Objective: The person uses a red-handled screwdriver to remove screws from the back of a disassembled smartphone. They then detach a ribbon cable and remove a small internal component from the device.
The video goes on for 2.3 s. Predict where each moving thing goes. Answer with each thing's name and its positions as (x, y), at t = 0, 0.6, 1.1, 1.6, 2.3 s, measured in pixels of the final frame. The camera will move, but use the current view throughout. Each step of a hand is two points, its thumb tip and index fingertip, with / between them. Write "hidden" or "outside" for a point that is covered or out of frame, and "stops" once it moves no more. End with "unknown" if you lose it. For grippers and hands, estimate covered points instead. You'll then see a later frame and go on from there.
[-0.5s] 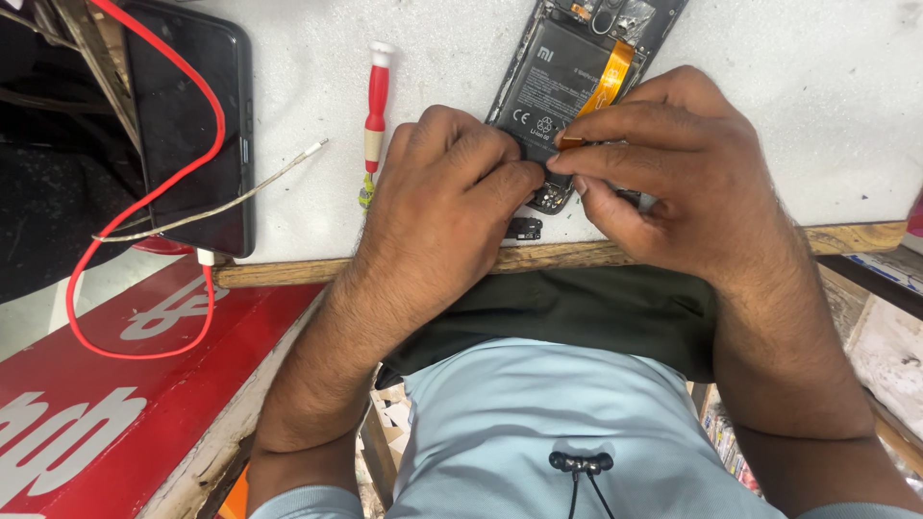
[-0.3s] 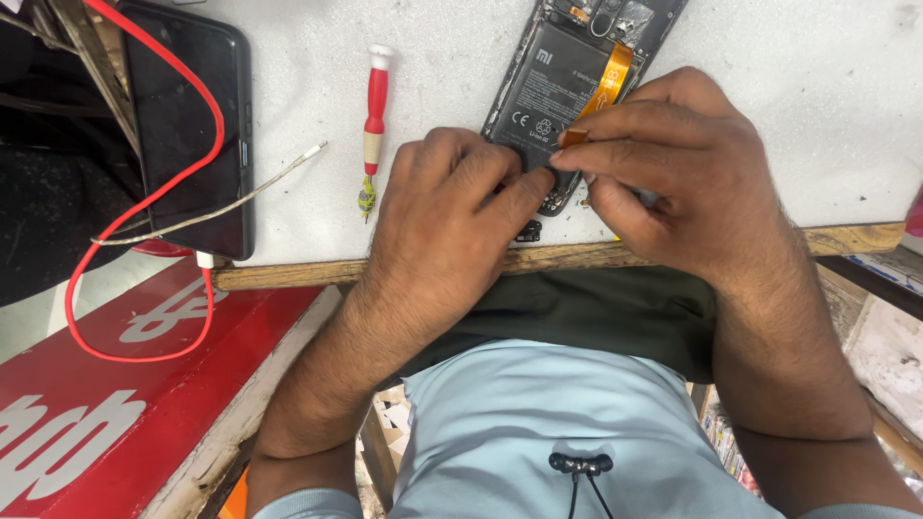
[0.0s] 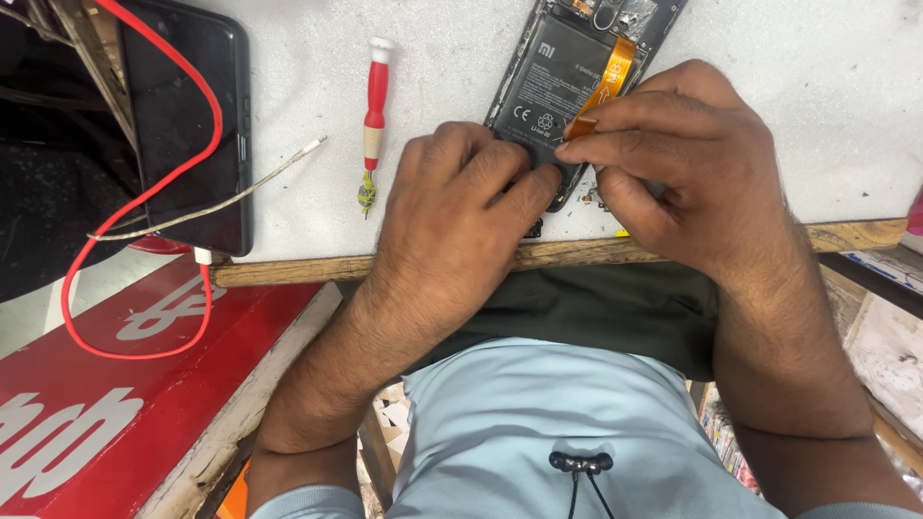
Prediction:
orange ribbon cable: (603, 91) (600, 91) (589, 98) (593, 103) (584, 114)
left hand: (531, 207)/(550, 171) (525, 223)/(539, 179) (524, 245)/(537, 196) (506, 225)/(531, 176) (505, 220)/(533, 178)
right hand: (593, 142)/(543, 135) (578, 132)/(528, 127) (598, 166)/(560, 175) (621, 170)/(574, 170) (618, 158)/(572, 162)

